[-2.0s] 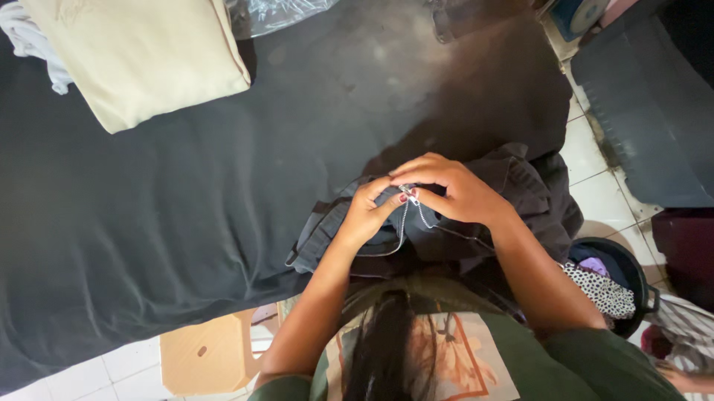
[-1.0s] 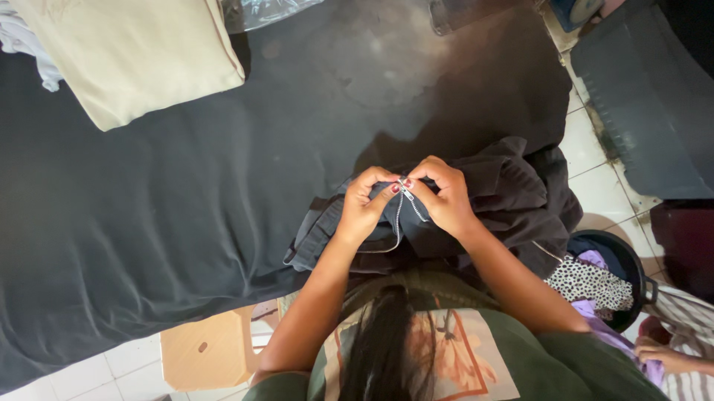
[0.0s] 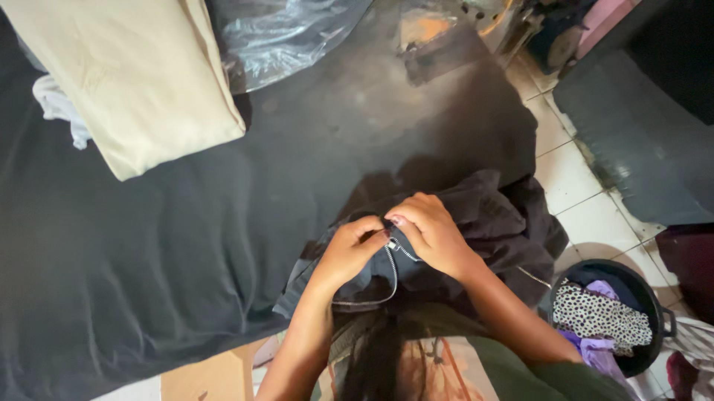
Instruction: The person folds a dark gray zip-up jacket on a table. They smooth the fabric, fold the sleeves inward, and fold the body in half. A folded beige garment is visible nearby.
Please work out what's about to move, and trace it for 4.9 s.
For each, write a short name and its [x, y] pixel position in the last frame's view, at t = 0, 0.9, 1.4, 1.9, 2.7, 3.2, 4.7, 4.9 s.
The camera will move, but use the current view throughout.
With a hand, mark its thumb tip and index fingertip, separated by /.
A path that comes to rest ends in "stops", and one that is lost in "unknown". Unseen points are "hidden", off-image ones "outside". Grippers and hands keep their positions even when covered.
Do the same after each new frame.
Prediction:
dark gray zip-up jacket: [474, 234] [461, 195] [412, 166] [434, 149] [431, 152] [430, 154] [432, 141] [439, 152]
left hand: [387, 236]/[385, 239] [293, 255]/[308, 248] [296, 189]/[301, 193] [348, 206]/[351, 208] [352, 213]/[348, 229] [349, 217]/[346, 230] [345, 216]/[341, 218] [348, 220]/[343, 221]
right hand: [393, 220]/[390, 217] [575, 116]/[582, 116] [465, 61]/[482, 12] [380, 207]/[378, 193] [363, 218]/[372, 220] [365, 219]/[375, 223] [390, 189]/[399, 154] [387, 180]/[405, 131]

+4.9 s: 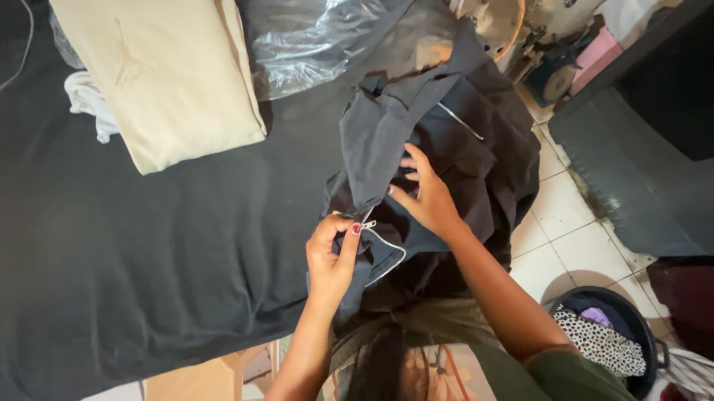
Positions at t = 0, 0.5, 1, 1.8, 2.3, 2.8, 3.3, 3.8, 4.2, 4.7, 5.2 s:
dark gray zip-up jacket: [444, 165] [453, 168] [424, 181] [406, 209] [401, 205] [390, 208] [388, 202] [374, 151] [378, 167] [372, 175] [376, 171]
left hand: [355, 226]/[351, 227] [347, 226]/[345, 232] [288, 222]/[289, 224] [202, 232]/[207, 237] [202, 232]/[206, 236] [182, 244]/[186, 246] [178, 245]/[183, 245] [130, 165]/[130, 163] [241, 298]/[243, 264] [286, 378]/[300, 338] [327, 397]/[345, 361]
right hand: [392, 192]/[410, 148] [393, 155]/[392, 145] [480, 157]/[489, 139] [574, 145]/[574, 145] [531, 174]/[536, 158] [507, 147]/[525, 123] [531, 121]/[530, 109] outside [465, 203]/[460, 191] [443, 263]/[431, 241] [447, 244]/[439, 223]

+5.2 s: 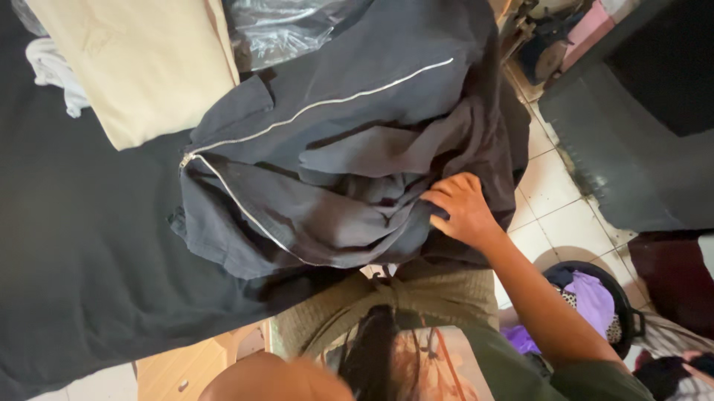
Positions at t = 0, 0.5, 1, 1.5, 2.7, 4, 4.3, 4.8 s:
dark gray zip-up jacket: [363, 145] [386, 150] [378, 149] [394, 148] [414, 152] [414, 144] [405, 145] [416, 164]
left hand: [301, 371]/[320, 335] [237, 234]/[244, 234] [231, 234]/[208, 228] [276, 235]/[265, 227] [323, 233]/[338, 237] [315, 241]/[329, 247] [302, 240]/[295, 256] [244, 187]/[241, 189]
right hand: [433, 220]/[425, 199] [553, 75]/[559, 77] [507, 185]/[523, 170] [587, 158]/[594, 151] [354, 236]/[351, 216] [281, 212]/[273, 207] [344, 143]/[338, 133] [380, 131]/[379, 128]

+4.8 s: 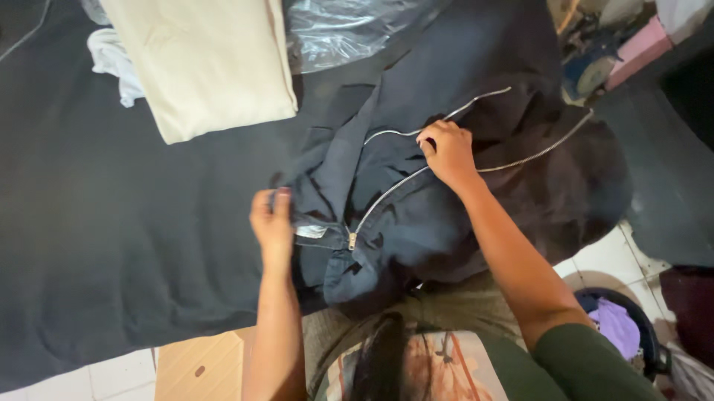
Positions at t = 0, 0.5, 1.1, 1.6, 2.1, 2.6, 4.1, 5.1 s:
dark gray zip-up jacket: [452, 178] [462, 146] [458, 160] [454, 184] [454, 172] [456, 173] [462, 176] [470, 173]
left hand: [282, 188]/[278, 189] [257, 190]/[229, 184] [312, 185]/[310, 192] [299, 218]/[298, 215] [325, 225]/[332, 227] [330, 229]/[335, 226] [370, 243]/[368, 246] [373, 256]/[373, 269]
right hand: [420, 143]/[419, 140] [416, 153]/[421, 134] [483, 103]/[482, 94] [553, 136]/[550, 126] [526, 88]/[535, 90] [598, 118]/[619, 101] [380, 245]/[380, 245] [381, 248]/[387, 253]

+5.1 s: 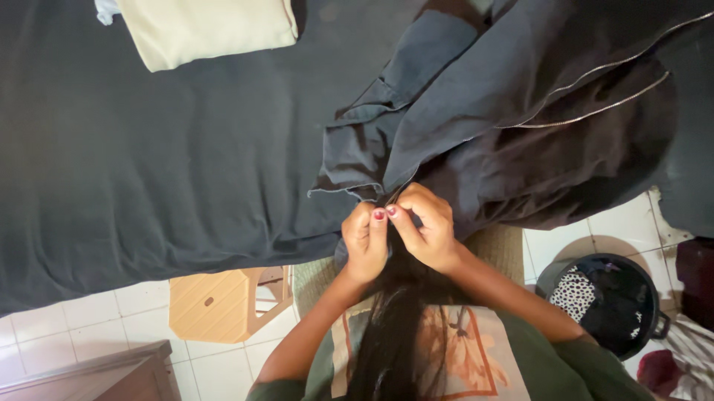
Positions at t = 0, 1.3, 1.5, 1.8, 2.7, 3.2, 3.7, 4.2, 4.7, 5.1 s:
dark gray zip-up jacket: [508, 123] [421, 126] [406, 132] [414, 126] [417, 128] [422, 123] [427, 121] [476, 179] [521, 180] [521, 171]
left hand: [381, 211]/[380, 224] [178, 170]/[185, 168] [164, 174]/[179, 177] [166, 168]/[181, 169] [182, 169]/[197, 170] [196, 163]/[205, 161] [207, 161]/[215, 159] [213, 58]/[221, 54] [438, 168]/[438, 171] [432, 172]/[426, 162]
right hand: [392, 205]/[398, 211] [505, 143]/[518, 117] [575, 95]/[587, 78] [526, 75]/[544, 68] [521, 115]/[524, 101] [546, 36]/[565, 26] [569, 78]/[585, 68] [670, 305]/[662, 301] [480, 182]/[479, 147] [450, 187]/[453, 177]

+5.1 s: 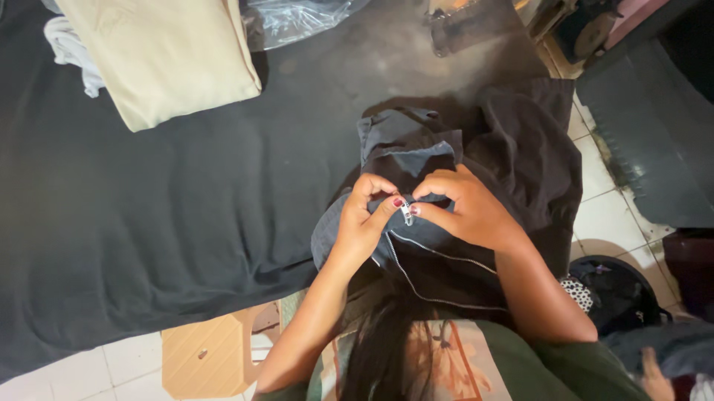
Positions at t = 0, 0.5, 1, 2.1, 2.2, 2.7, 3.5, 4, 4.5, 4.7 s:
right hand: [415, 210]/[417, 201] [425, 194]/[428, 192] [414, 205]/[421, 203] [410, 211]/[417, 209] [409, 210]/[416, 209] [411, 207]/[415, 208] [418, 203]/[421, 203] [416, 200]/[420, 199] [413, 200]/[414, 196] [415, 200]/[415, 195]

